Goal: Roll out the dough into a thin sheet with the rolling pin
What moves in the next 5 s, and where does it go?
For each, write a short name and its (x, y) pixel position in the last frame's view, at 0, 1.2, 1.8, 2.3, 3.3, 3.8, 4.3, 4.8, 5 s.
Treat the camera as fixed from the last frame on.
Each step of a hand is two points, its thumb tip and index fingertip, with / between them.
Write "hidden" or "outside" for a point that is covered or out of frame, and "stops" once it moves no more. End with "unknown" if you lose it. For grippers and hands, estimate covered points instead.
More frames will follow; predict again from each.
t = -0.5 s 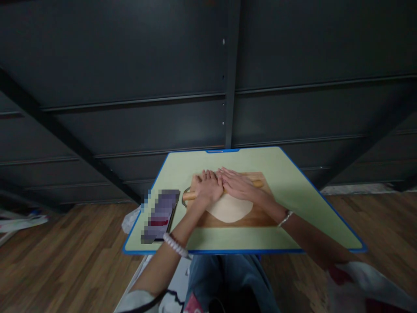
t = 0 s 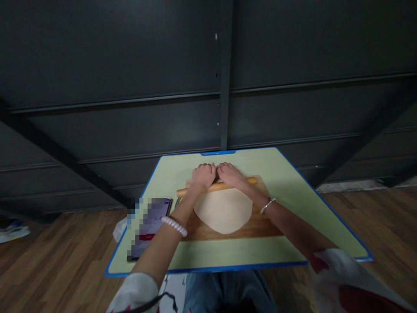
wooden rolling pin: (218, 187) (224, 205) (219, 217) (224, 208) (228, 213) (229, 198) (231, 188) (232, 191) (232, 196)
left hand: (213, 165)/(210, 172) (221, 201)/(218, 185) (215, 214)/(219, 202) (227, 205)/(228, 197) (233, 213)/(237, 198) (242, 192)/(241, 179) (244, 173)/(243, 164) (239, 179)/(239, 164) (232, 187)/(233, 172)
right hand: (219, 172)/(217, 171) (236, 209)/(235, 195) (242, 257)/(242, 231) (245, 208)/(252, 193) (241, 236)/(246, 212) (249, 199)/(252, 187) (251, 178)/(251, 173) (250, 190)/(248, 180) (242, 204)/(248, 189)

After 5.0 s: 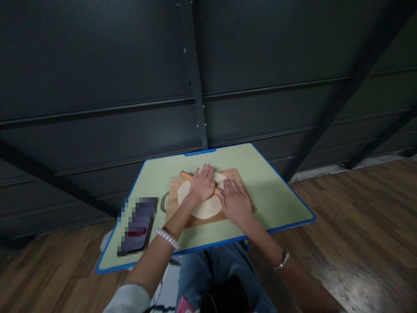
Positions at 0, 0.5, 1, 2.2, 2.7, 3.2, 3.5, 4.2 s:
wooden rolling pin: (211, 189) (203, 201) (196, 204) (189, 183) (192, 193) (197, 205) (203, 208) (207, 212)
left hand: (212, 181)/(213, 168) (200, 200)/(204, 191) (195, 219)/(198, 201) (186, 170)/(182, 167) (196, 188)/(191, 179) (204, 220)/(204, 200) (179, 219)/(177, 203) (179, 224)/(182, 215)
right hand: (219, 193)/(224, 181) (215, 220)/(207, 205) (218, 215)/(213, 198) (193, 166)/(195, 161) (208, 183)/(207, 173) (226, 203)/(222, 194) (230, 208)/(227, 199) (249, 213)/(233, 204)

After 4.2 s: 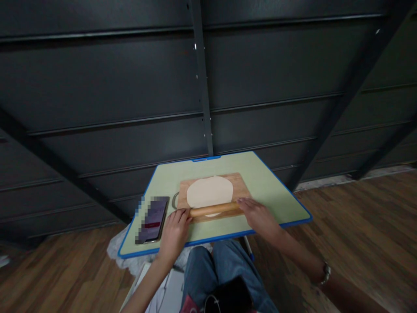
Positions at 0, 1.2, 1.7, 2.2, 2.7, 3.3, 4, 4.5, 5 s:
wooden rolling pin: (213, 210) (210, 189) (209, 183) (208, 184) (207, 186) (208, 188) (210, 196) (211, 194) (209, 186)
left hand: (189, 219)/(191, 211) (199, 179)/(194, 174) (193, 167)/(192, 170) (202, 173)/(199, 180) (206, 180)/(203, 181) (201, 180)/(202, 184) (203, 205)/(207, 205) (202, 204)/(203, 190) (201, 189)/(204, 183)
right hand: (251, 212)/(237, 203) (218, 175)/(219, 176) (215, 164)/(218, 167) (210, 170)/(214, 176) (212, 179)/(214, 177) (217, 178)/(216, 180) (227, 201)/(223, 199) (223, 194)/(216, 186) (219, 180)/(216, 179)

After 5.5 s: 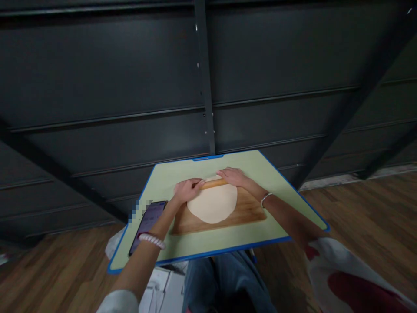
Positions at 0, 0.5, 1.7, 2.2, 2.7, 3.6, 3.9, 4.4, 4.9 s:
wooden rolling pin: (210, 183) (210, 182) (210, 183) (211, 186) (212, 187) (212, 192) (213, 195) (214, 210) (213, 192)
sheet of dough: (212, 200) (212, 201) (212, 201) (211, 202) (213, 202) (213, 203) (214, 204) (215, 213) (214, 203)
left hand: (204, 182)/(203, 182) (203, 179)/(202, 180) (205, 185)/(204, 184) (203, 182)/(203, 179) (203, 190)/(205, 184) (200, 187)/(201, 182) (199, 198)/(199, 188) (199, 231)/(199, 210) (202, 195)/(196, 183)
right hand: (219, 175)/(217, 174) (214, 171)/(218, 176) (217, 182)/(219, 180) (221, 184)/(220, 184) (222, 187)/(219, 182) (223, 183)/(221, 182) (227, 192)/(224, 182) (244, 215)/(232, 204) (226, 189)/(226, 178)

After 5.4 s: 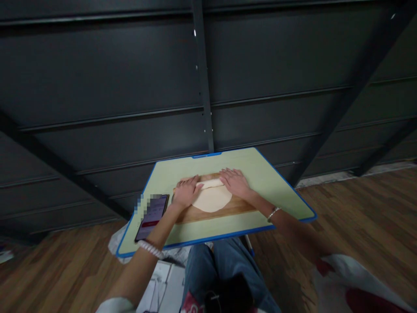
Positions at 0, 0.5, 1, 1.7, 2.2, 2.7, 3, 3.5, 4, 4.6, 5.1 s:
wooden rolling pin: (210, 184) (212, 198) (212, 196) (213, 209) (215, 210) (214, 209) (215, 208) (216, 208) (217, 210) (219, 202) (216, 201)
sheet of dough: (212, 195) (214, 201) (213, 200) (215, 208) (215, 209) (214, 209) (215, 208) (216, 208) (217, 210) (219, 208) (217, 206)
left hand: (201, 185)/(199, 177) (201, 215)/(204, 201) (209, 186)/(210, 185) (215, 214)/(213, 202) (195, 218)/(194, 204) (181, 219)/(182, 209) (179, 219)/(182, 208) (183, 219)/(180, 214) (180, 220)/(180, 214) unknown
right hand: (222, 179)/(220, 173) (235, 205)/(225, 197) (218, 182)/(218, 181) (227, 212)/(221, 200) (238, 212)/(232, 199) (245, 208)/(239, 199) (248, 208)/(240, 200) (250, 207)/(246, 200) (253, 207)/(249, 203) (251, 190)/(251, 196) (246, 192)/(246, 193)

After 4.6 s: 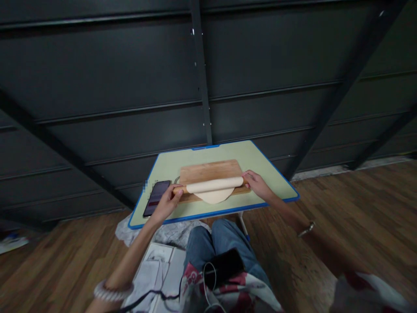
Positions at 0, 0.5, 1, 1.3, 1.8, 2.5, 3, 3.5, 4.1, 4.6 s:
wooden rolling pin: (214, 185) (212, 185) (211, 179) (210, 177) (211, 168) (209, 166) (209, 171) (209, 177) (208, 169) (208, 165)
right hand: (243, 173)/(243, 180) (239, 177)/(239, 179) (238, 174)/(233, 172) (228, 172)/(229, 165) (220, 156)/(225, 158) (219, 151)/(221, 155) (222, 164)/(222, 160) (225, 179)/(224, 167) (216, 164)/(219, 158) (212, 155)/(213, 155)

